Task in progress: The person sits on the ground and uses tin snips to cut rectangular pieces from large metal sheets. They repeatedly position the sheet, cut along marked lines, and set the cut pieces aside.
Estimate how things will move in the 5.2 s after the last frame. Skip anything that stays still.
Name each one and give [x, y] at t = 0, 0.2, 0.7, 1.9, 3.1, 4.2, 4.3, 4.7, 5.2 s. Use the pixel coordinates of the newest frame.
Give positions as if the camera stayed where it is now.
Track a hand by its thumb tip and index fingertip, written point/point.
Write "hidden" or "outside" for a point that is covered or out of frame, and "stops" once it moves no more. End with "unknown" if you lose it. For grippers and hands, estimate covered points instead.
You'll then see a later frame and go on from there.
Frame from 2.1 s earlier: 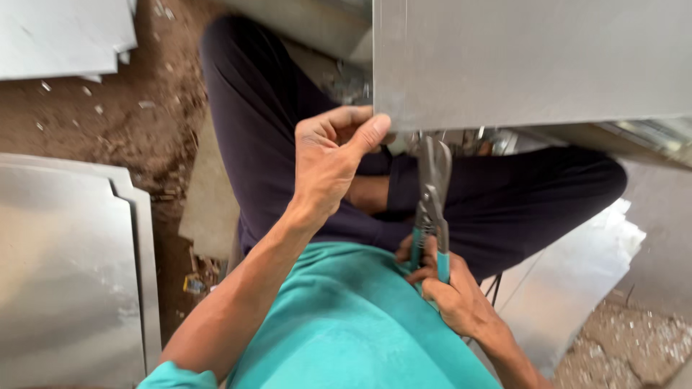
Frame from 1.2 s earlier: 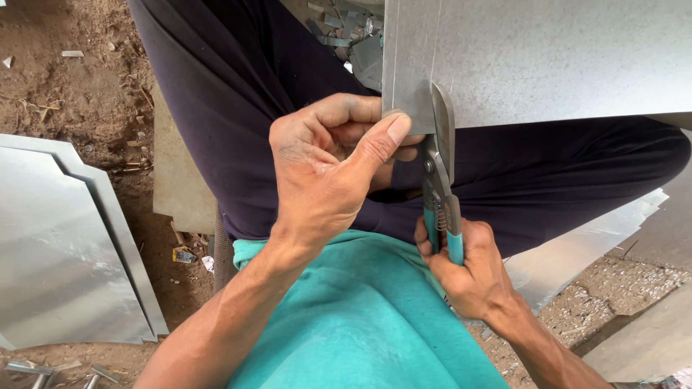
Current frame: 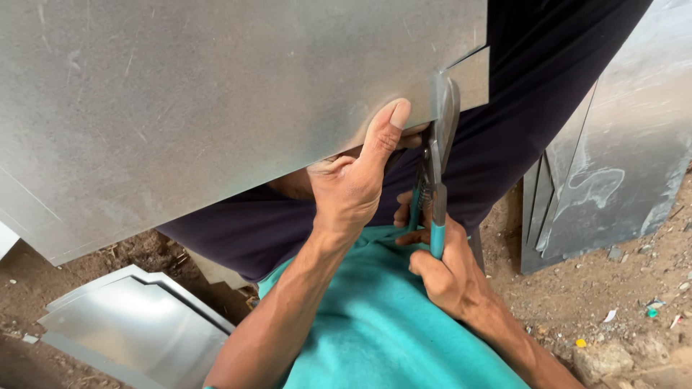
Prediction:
tin snips with teal handles: [437, 162] [443, 161] [467, 162] [357, 174] [428, 141] [445, 158] [446, 147] [352, 173] [312, 158]
large metal sheet: [222, 97] [220, 94] [194, 84] [305, 83] [218, 101] [197, 90] [197, 86] [258, 55] [219, 72]
left hand: [400, 121]/[398, 103] [403, 124]/[403, 105] [437, 81]/[419, 65] [249, 166]/[256, 153] [393, 96]/[390, 81] outside outside [198, 163]/[211, 149] [189, 168]/[197, 152]
right hand: [421, 261]/[403, 206] [425, 250]/[410, 218] [474, 225]/[470, 214] [380, 266]/[362, 229] [405, 242]/[392, 185] [448, 221]/[446, 218] [446, 224]/[438, 220] [386, 259]/[363, 229] [351, 252]/[322, 212]

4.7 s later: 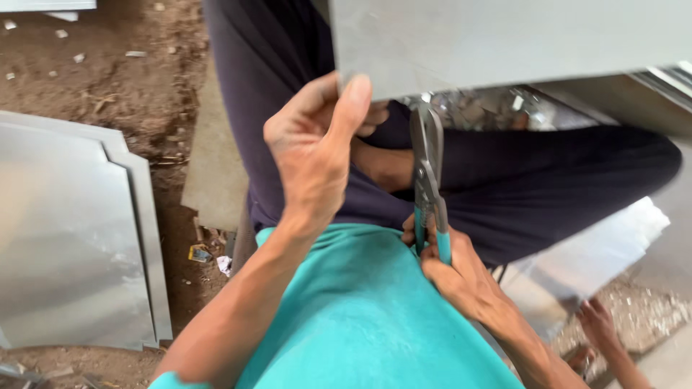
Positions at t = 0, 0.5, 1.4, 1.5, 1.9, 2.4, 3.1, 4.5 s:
tin snips with teal handles: [429, 182] [416, 151] [516, 201] [496, 206] [497, 181] [498, 185] [466, 202] [465, 146]
large metal sheet: [503, 41] [481, 37] [371, 36] [377, 52] [392, 54] [421, 46] [405, 62] [493, 27]
left hand: [361, 98]/[368, 93] [356, 98]/[364, 88] [481, 112]/[474, 123] [511, 128]/[506, 122] [518, 131]/[511, 116] [559, 105]/[532, 97] [147, 38]/[169, 1] outside/[387, 28]
right hand: [431, 269]/[410, 236] [420, 248]/[395, 202] [482, 276]/[470, 221] [468, 278]/[453, 225] [465, 258]/[453, 212] [485, 234]/[485, 225] [453, 264]/[440, 256] [484, 228]/[460, 205]

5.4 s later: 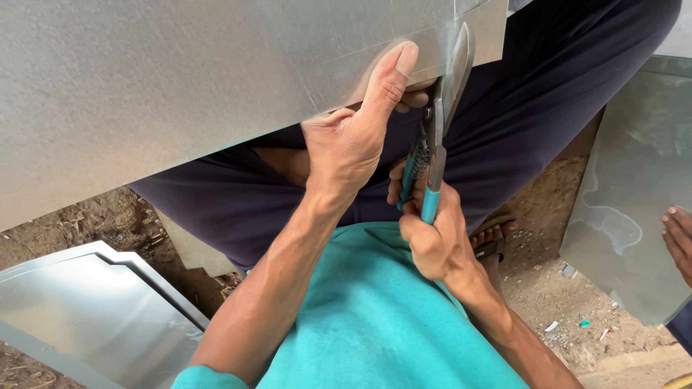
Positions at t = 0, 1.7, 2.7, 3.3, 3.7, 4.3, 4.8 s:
tin snips with teal handles: [438, 124] [164, 294] [292, 193] [304, 198] [284, 188] [311, 183] [384, 198]
large metal sheet: [211, 81] outside [48, 338] stops
large metal sheet: hidden outside [3, 91] [166, 61] [178, 91] [162, 123] [147, 107]
left hand: [407, 73]/[409, 50] outside outside [137, 184]/[149, 167] [157, 181]/[168, 173] [74, 94]/[132, 139] [304, 146]/[310, 135]
right hand: [416, 223]/[401, 191] [239, 326]/[231, 322] [334, 252]/[324, 242] [338, 288]/[315, 244] [308, 281]/[286, 225] [335, 258]/[329, 257] [367, 284]/[358, 229]

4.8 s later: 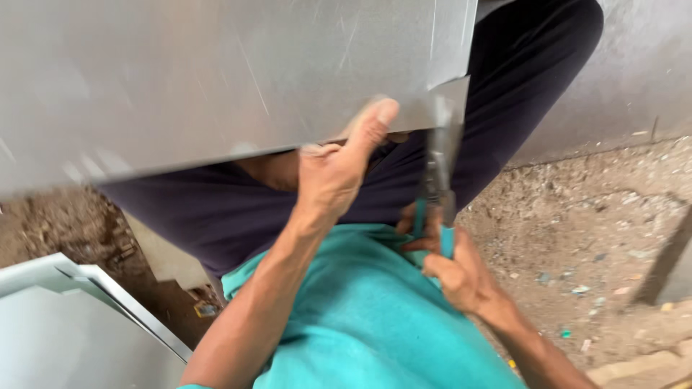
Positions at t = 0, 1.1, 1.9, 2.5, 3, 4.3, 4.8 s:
tin snips with teal handles: [438, 178] [443, 166] [388, 178] [355, 164] [382, 158] [452, 137] [444, 141]
large metal sheet: [227, 78] [265, 74] [365, 44] [318, 58] [342, 59] [267, 89] [228, 67]
left hand: [378, 117]/[377, 111] [411, 95]/[408, 92] [246, 150]/[250, 145] [250, 132]/[260, 125] [222, 6]/[248, 78] [431, 80]/[426, 67] [328, 105]/[321, 91]
right hand: [428, 263]/[408, 214] [451, 217]/[450, 209] [408, 263]/[384, 233] [374, 254]/[354, 226] [409, 235]/[401, 229] [436, 202]/[430, 192] [450, 209]/[445, 201]

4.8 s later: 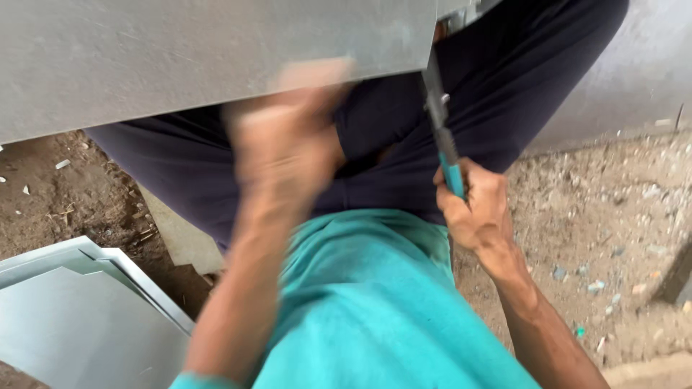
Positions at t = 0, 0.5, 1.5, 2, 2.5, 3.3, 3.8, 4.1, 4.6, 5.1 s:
tin snips with teal handles: [441, 124] [380, 152] [329, 131] [439, 142] [410, 126] [441, 129] [418, 129] [348, 145] [338, 132] [353, 134]
large metal sheet: [205, 54] [322, 7] [332, 6] [228, 28] [206, 76] [220, 44] [246, 37] [368, 0] [356, 13] [367, 1]
left hand: [313, 90]/[307, 75] [200, 120]/[218, 102] [197, 127]/[204, 129] [290, 41]/[296, 108] [380, 76]/[376, 56] [426, 27]/[426, 22] outside [211, 108]/[220, 94] [221, 107]/[229, 97] outside/[192, 49]
right hand: [447, 197]/[443, 189] [401, 230]/[382, 216] [362, 209]/[351, 209] [437, 222]/[421, 177] [388, 218]/[375, 165] [448, 190]/[446, 182] [412, 205]/[403, 199] [371, 232]/[350, 201] [358, 223]/[343, 193] [382, 206]/[374, 201]

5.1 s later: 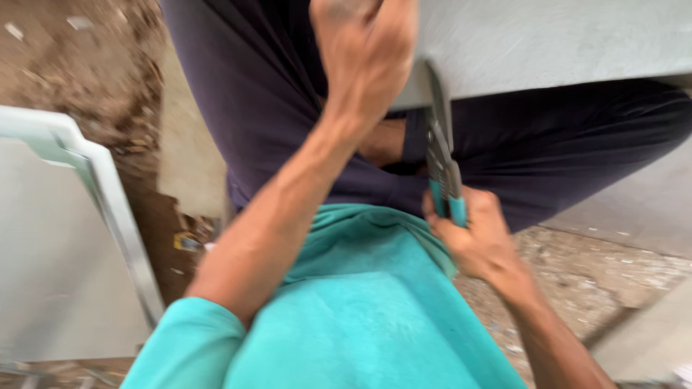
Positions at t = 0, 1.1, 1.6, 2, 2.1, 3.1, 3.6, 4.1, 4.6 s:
tin snips with teal handles: [442, 146] [503, 145] [488, 150] [538, 185] [515, 125] [404, 124] [452, 104] [412, 82] [420, 68]
large metal sheet: [546, 43] [307, 29] outside outside [320, 10] outside stops
left hand: outside/[409, 5] [513, 101]/[511, 86] [544, 76]/[537, 45] [298, 68]/[295, 21] [104, 121]/[112, 90] outside outside outside outside
right hand: [445, 219]/[435, 212] [456, 210]/[451, 197] [476, 205]/[469, 197] [493, 249]/[471, 224] [459, 247]/[434, 219] [406, 191]/[392, 185] [436, 183]/[424, 177] [413, 183]/[386, 128] [420, 158]/[401, 137]

